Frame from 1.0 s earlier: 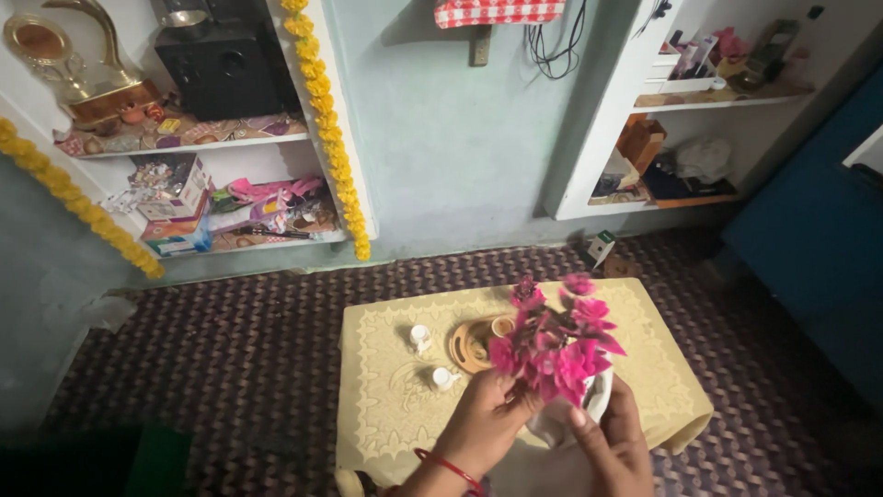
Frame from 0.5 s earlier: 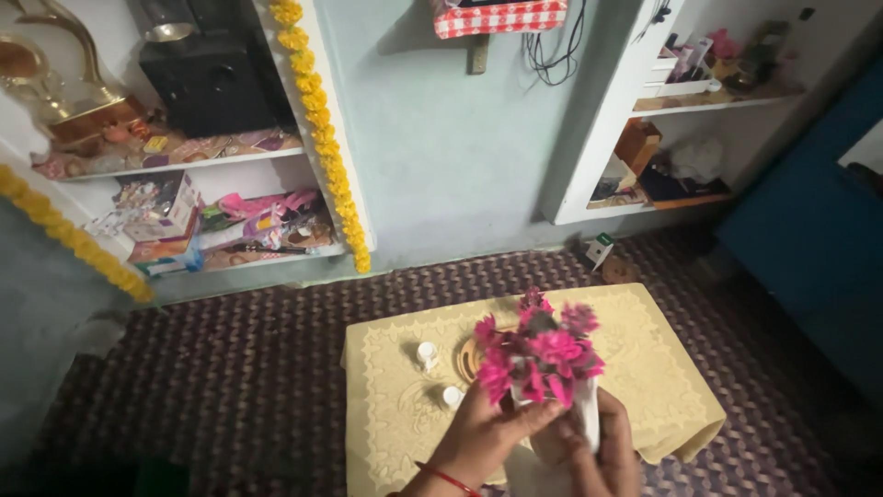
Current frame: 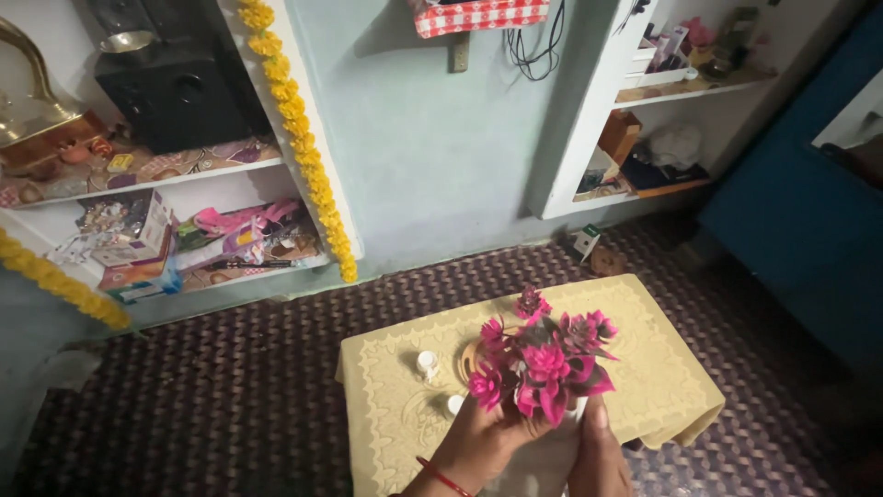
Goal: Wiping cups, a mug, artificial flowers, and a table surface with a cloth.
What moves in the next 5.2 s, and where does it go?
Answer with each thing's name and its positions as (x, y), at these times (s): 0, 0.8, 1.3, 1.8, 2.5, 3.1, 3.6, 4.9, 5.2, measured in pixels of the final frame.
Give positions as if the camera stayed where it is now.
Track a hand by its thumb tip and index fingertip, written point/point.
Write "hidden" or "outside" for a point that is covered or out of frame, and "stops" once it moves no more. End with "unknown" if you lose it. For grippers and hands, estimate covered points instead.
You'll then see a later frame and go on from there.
pink artificial flowers in white pot: (541, 366) (514, 345) (525, 329) (523, 340) (562, 339) (595, 342) (594, 344) (579, 332) (589, 338)
white cloth: (548, 458) (517, 436) (502, 428) (517, 444) (539, 426) (565, 432) (567, 436) (562, 423) (572, 427)
left hand: (554, 409)/(553, 365) (521, 382)/(527, 338) (509, 364)/(520, 343) (527, 382)/(515, 337) (552, 366)/(550, 334) (579, 380)/(591, 333) (608, 377)/(600, 339) (612, 374)/(587, 335) (607, 376)/(601, 347)
right hand: (604, 409)/(578, 365) (567, 408)/(549, 358) (531, 391)/(546, 352) (535, 416)/(559, 380) (568, 398)/(568, 368) (591, 394)/(597, 337) (584, 396)/(584, 353) (600, 375)/(586, 347) (618, 368)/(598, 333)

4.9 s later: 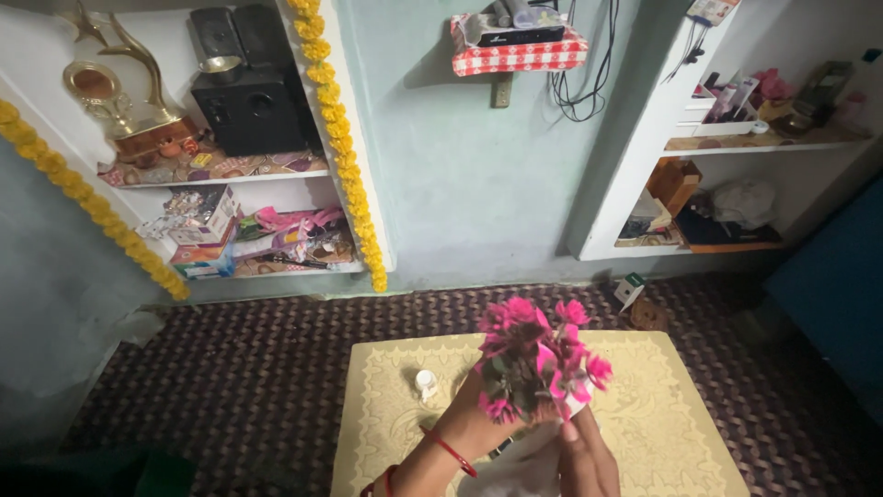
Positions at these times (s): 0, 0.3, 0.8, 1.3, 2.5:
pink artificial flowers in white pot: (541, 364) (553, 373) (555, 348) (555, 363) (550, 364)
white cloth: (528, 463) (532, 467) (546, 447) (540, 464) (638, 450)
left hand: (562, 413)/(551, 370) (563, 416)/(565, 385) (574, 397)/(567, 367) (561, 406)/(563, 365) (555, 414)/(556, 390)
right hand: (576, 419)/(571, 389) (591, 414)/(580, 374) (581, 421)/(582, 395) (586, 422)/(574, 398) (688, 405)/(686, 391)

